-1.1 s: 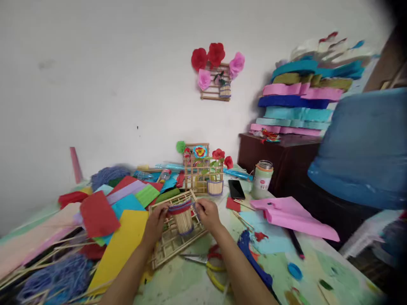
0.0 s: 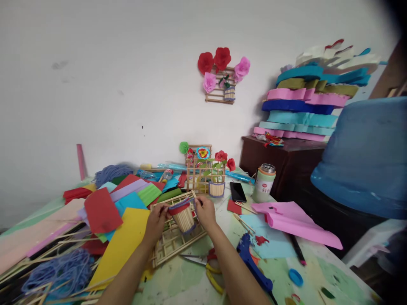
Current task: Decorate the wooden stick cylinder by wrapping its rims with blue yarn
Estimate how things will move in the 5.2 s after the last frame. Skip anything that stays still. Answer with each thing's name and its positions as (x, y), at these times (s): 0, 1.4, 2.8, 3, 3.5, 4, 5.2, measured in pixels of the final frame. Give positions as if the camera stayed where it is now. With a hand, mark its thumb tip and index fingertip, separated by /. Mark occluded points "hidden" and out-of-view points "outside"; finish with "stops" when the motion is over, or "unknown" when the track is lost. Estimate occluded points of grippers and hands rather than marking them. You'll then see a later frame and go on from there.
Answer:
left hand: (168, 207)/(170, 208) (169, 209)/(170, 208) (168, 206)/(167, 206) (169, 205)/(167, 206) (174, 202)/(174, 203) (181, 207)/(180, 209) unknown
right hand: (197, 200)/(193, 202) (194, 200)/(191, 200) (193, 202)/(192, 204) (188, 205)/(189, 208) (187, 198)/(189, 205) (178, 207)/(180, 211) (178, 226)/(174, 225)

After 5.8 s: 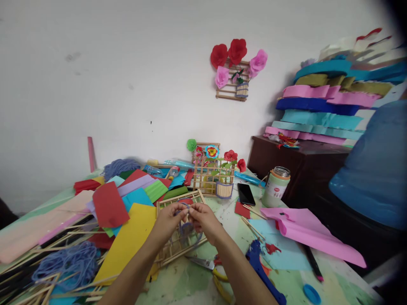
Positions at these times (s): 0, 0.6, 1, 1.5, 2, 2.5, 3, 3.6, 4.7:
blue yarn strand: (188, 208) (188, 212) (198, 209) (191, 210) (195, 216) (193, 214) (186, 209) (192, 210) (200, 205)
left hand: (190, 209)/(188, 213) (187, 212)/(188, 215) (198, 227)/(199, 235) (192, 209)/(195, 208) (194, 211)/(195, 219) (193, 215)/(194, 220) (187, 204)/(186, 208) (194, 211)/(192, 212) (202, 228)/(200, 235)
right hand: (188, 208)/(188, 212) (191, 215)/(193, 220) (201, 201)/(204, 205) (190, 213)/(193, 218) (194, 215)/(196, 221) (195, 215)/(196, 223) (189, 220)/(187, 225) (189, 214)/(188, 215) (203, 200)/(205, 206)

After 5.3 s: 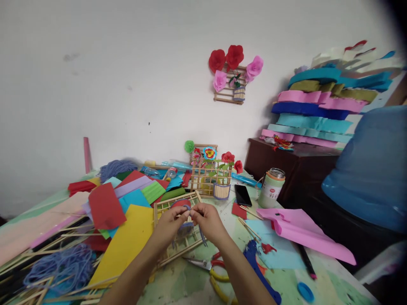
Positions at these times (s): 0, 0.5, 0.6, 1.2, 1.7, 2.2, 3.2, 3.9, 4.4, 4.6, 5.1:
left hand: (191, 211)/(194, 212) (186, 210)/(187, 211) (184, 207)/(184, 208) (195, 212)/(193, 213) (188, 214)/(191, 215) (198, 231)/(200, 237) (192, 215)/(195, 219) (188, 208)/(184, 210) (192, 214)/(191, 218) (190, 214)/(190, 218) (196, 225)/(198, 231)
right hand: (191, 212)/(191, 217) (196, 213)/(195, 219) (193, 217)/(193, 222) (190, 213)/(189, 211) (191, 217)/(192, 222) (200, 202)/(202, 207) (193, 213)/(194, 222) (189, 211)/(190, 214) (188, 214)/(190, 221) (189, 217)/(191, 225) (200, 204)/(200, 209)

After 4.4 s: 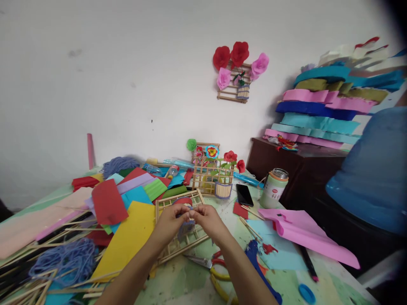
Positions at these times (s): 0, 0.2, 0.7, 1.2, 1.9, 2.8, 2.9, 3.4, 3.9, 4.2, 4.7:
blue yarn strand: (190, 210) (190, 210) (199, 207) (194, 208) (193, 210) (188, 211) (186, 210) (191, 210) (192, 211) (193, 206) (194, 205)
left hand: (193, 212)/(192, 217) (192, 213)/(192, 217) (197, 223)/(199, 229) (192, 210)/(196, 206) (191, 215)/(196, 208) (188, 207)/(187, 209) (187, 205)/(185, 208) (194, 211)/(192, 214) (190, 214)/(194, 216) (189, 213)/(192, 216) (193, 215)/(194, 221)
right hand: (190, 212)/(191, 219) (191, 215)/(192, 223) (202, 203)/(202, 208) (192, 209)/(195, 214) (191, 211)/(195, 218) (191, 218)/(191, 224) (188, 224)/(188, 228) (192, 212)/(189, 213) (194, 217)/(194, 222) (199, 208)/(197, 213) (197, 204)/(199, 209)

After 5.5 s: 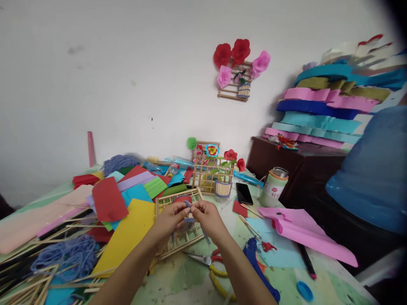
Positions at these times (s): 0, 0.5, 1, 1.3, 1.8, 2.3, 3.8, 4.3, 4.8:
left hand: (193, 208)/(193, 212) (187, 207)/(187, 211) (191, 205)/(187, 209) (194, 211)/(191, 214) (191, 215)/(193, 218) (193, 218)/(194, 223) (193, 213)/(196, 218) (186, 204)/(186, 208) (194, 207)/(191, 210)
right hand: (191, 208)/(191, 214) (193, 210)/(193, 215) (193, 204)/(190, 206) (191, 210)/(188, 213) (194, 216)/(192, 221) (198, 206)/(197, 214) (194, 211)/(194, 221) (193, 217)/(192, 221) (193, 208)/(192, 207)

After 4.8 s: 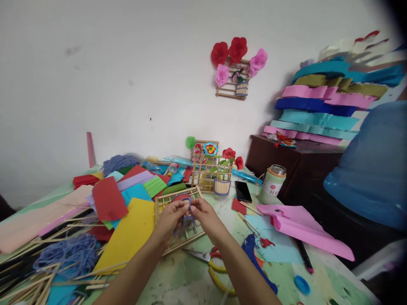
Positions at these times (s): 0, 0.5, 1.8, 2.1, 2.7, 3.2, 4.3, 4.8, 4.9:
left hand: (192, 204)/(189, 208) (189, 209)/(191, 214) (191, 205)/(191, 210) (190, 209)/(187, 215) (192, 210)/(191, 215) (189, 210)/(190, 215) (190, 209)/(190, 214) (188, 211)/(187, 218) (187, 211)/(187, 217)
right hand: (191, 206)/(190, 204) (192, 213)/(193, 221) (190, 206)/(193, 215) (191, 208)/(193, 217) (192, 211)/(193, 220) (193, 209)/(193, 218) (189, 209)/(187, 214) (190, 213)/(190, 219) (193, 210)/(193, 216)

